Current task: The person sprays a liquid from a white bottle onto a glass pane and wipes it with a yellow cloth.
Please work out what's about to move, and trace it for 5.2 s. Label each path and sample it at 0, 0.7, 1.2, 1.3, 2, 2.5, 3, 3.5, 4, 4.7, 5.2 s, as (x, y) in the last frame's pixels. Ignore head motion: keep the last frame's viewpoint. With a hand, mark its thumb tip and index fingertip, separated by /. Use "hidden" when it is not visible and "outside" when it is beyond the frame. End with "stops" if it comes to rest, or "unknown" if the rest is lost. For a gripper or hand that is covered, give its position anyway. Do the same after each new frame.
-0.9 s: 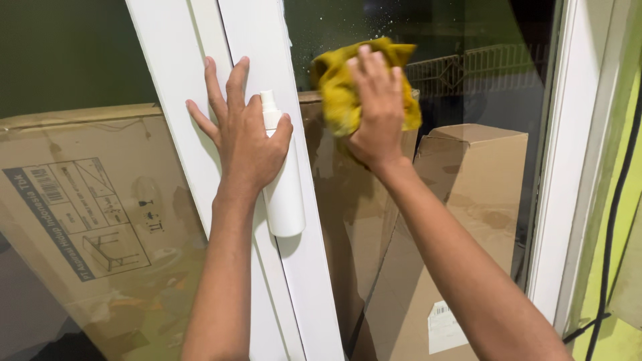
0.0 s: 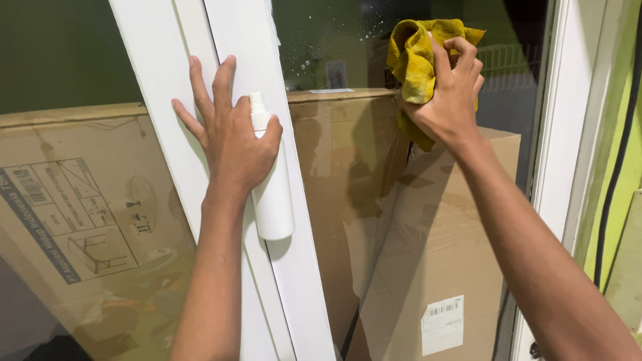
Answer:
yellow cloth: (431, 72) (343, 106) (454, 76) (478, 72) (370, 116) (477, 65) (468, 70) (360, 108) (498, 72) (343, 108) (381, 51)
right hand: (405, 92)/(434, 38) (298, 139)/(324, 71) (420, 119)/(420, 69) (462, 105)/(469, 33) (335, 149)/(329, 109) (450, 78)/(456, 44) (449, 82)/(457, 34) (340, 143)/(318, 108) (474, 77)/(480, 41) (305, 136)/(295, 97) (369, 64)/(347, 27)

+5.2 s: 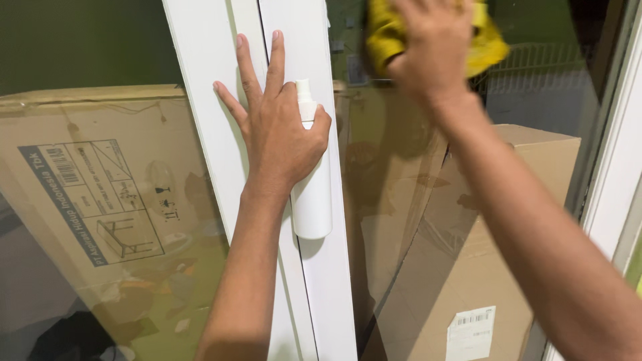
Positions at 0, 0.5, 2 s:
yellow cloth: (433, 32) (509, 50) (457, 43)
right hand: (417, 46)/(396, 3) (487, 54)/(492, 5) (424, 61)/outside

